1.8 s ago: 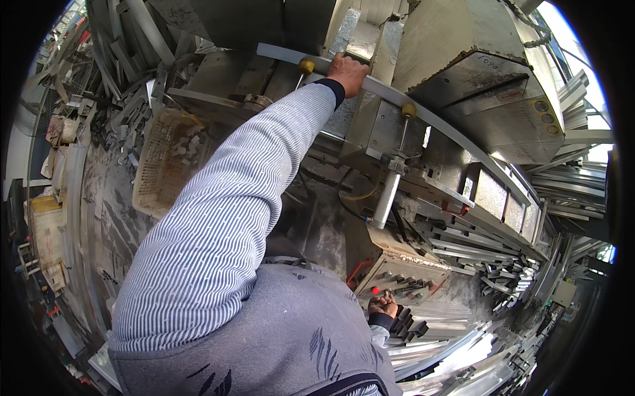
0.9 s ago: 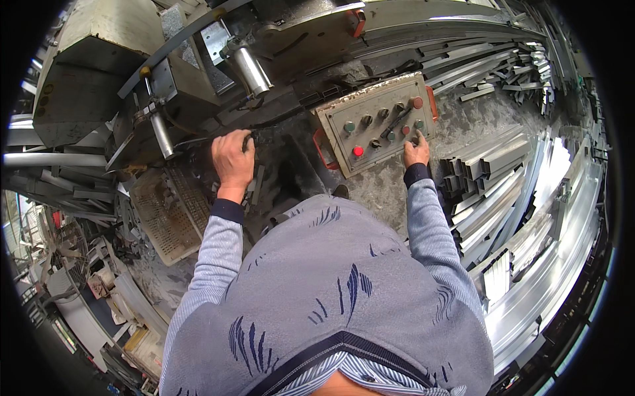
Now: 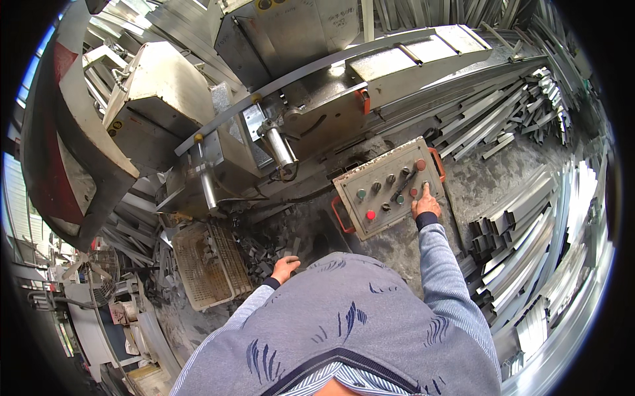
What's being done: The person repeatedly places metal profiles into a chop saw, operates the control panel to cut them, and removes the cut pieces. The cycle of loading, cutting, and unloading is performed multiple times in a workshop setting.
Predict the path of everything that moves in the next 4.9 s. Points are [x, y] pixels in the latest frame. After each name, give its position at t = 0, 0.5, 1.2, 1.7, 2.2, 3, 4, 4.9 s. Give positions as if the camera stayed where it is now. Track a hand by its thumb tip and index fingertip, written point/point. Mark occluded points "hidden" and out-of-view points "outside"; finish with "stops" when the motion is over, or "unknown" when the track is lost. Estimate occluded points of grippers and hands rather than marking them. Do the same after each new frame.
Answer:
left hand: [298, 263]/[296, 259] [283, 280]/[281, 278] [290, 281]/[288, 278] [292, 283]/[291, 281] [291, 284]/[289, 281] [292, 277]/[291, 276] [299, 273]/[297, 272] [299, 268]/[297, 264]
right hand: [418, 203]/[428, 183] [419, 202]/[429, 183] [421, 201]/[432, 181] [421, 201]/[433, 180] [421, 201]/[433, 181] [421, 201]/[432, 181] [422, 202]/[433, 181] [392, 205]/[396, 211]

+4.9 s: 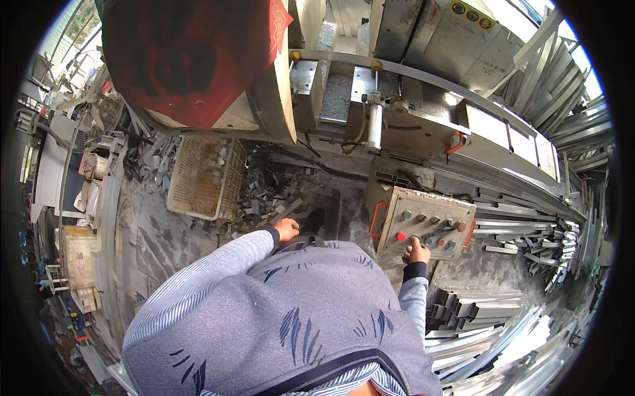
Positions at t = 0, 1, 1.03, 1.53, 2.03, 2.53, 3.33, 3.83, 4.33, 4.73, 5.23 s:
long grey aluminium profile: [407, 71] [402, 73] [404, 74] [403, 78] [392, 76] [373, 72] [377, 74] [377, 73] [377, 72] [379, 72] [395, 74]
left hand: [298, 233]/[297, 228] [344, 66]/[347, 57] [343, 64]/[346, 56] [352, 63]/[353, 63] [349, 64]/[350, 64] [334, 66]/[336, 62] [340, 67]/[341, 65] [343, 66]/[342, 66] [341, 64]/[341, 63] [339, 64]/[340, 64] [335, 62]/[337, 59]
right hand: [414, 238]/[413, 245] [420, 243]/[416, 247] [421, 243]/[417, 247] [423, 250]/[421, 251] [423, 256]/[423, 255] [426, 256]/[424, 255] [428, 251]/[425, 254] [427, 249]/[424, 253] [426, 250]/[425, 254] stops

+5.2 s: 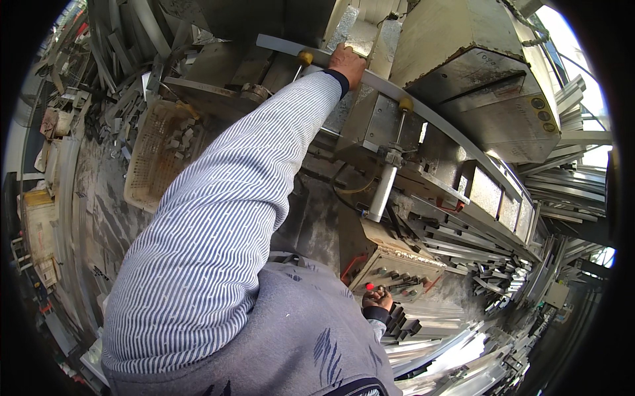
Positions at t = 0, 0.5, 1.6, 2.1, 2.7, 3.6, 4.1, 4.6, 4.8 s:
left hand: [354, 72]/[356, 68] [349, 83]/[359, 60] [251, 252]/[247, 242] [251, 250]/[248, 243] [253, 254]/[253, 247] [249, 254]/[250, 247] [248, 255]/[248, 247] [254, 255]/[251, 247] [254, 255]/[252, 248]
right hand: [385, 289]/[384, 290] [386, 297]/[380, 296] [395, 287]/[411, 283] stops

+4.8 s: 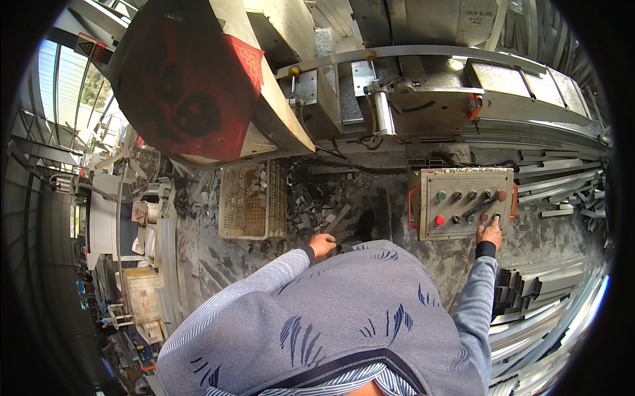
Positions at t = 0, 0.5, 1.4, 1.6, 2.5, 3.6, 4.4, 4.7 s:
long grey aluminium profile: [385, 51] [385, 51] [385, 51] [385, 51] [385, 51] [367, 56] [342, 59] [342, 58]
left hand: [335, 244]/[333, 240] [339, 243]/[336, 240] [337, 245]/[336, 241] [339, 246]/[337, 241] [364, 127]/[363, 121] [353, 61]/[354, 59] [337, 65]/[338, 61] [339, 64]/[340, 62]
right hand: [483, 229]/[499, 216] [483, 229]/[499, 216] [465, 222]/[466, 223] [462, 218]/[462, 224] [463, 218]/[461, 222] [472, 231]/[470, 233] [474, 230]/[471, 233] [477, 232]/[474, 235]

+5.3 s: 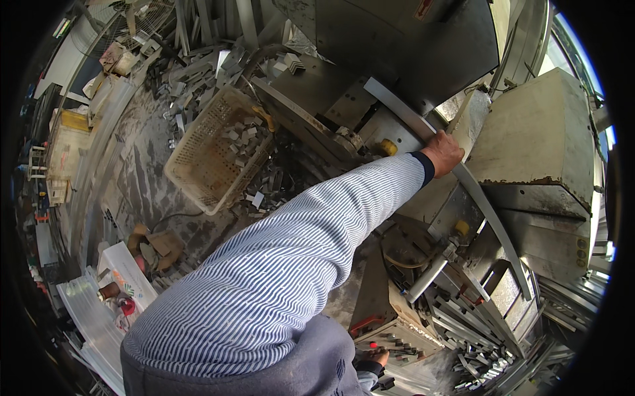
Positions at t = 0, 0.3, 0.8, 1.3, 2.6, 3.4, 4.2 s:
long grey aluminium profile: [461, 172] [461, 171] [462, 170] [467, 172] [476, 180] [475, 170] [475, 170]
left hand: [446, 161]/[450, 155] [446, 160]/[450, 155] [447, 155]/[449, 152] [453, 156]/[454, 154] [457, 179]/[464, 158] [331, 249]/[336, 243] [283, 260]/[284, 256]
right hand: [386, 347]/[383, 350] [386, 347]/[382, 349] [386, 348]/[383, 350] [385, 346]/[383, 348] [398, 353]/[392, 355] outside [387, 357]/[387, 353]

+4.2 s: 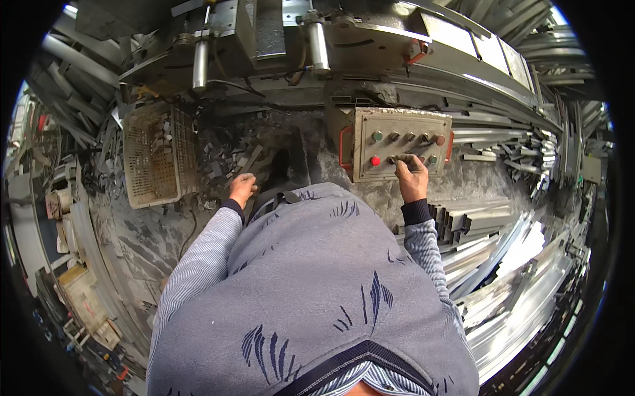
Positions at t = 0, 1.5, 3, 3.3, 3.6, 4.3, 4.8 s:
left hand: [253, 179]/[253, 176] [253, 195]/[251, 191] [246, 205]/[243, 201] [251, 199]/[249, 195] [254, 197]/[252, 193] [256, 198]/[252, 193] [260, 196]/[254, 192]
right hand: [399, 162]/[397, 159] [414, 169]/[429, 160] stops

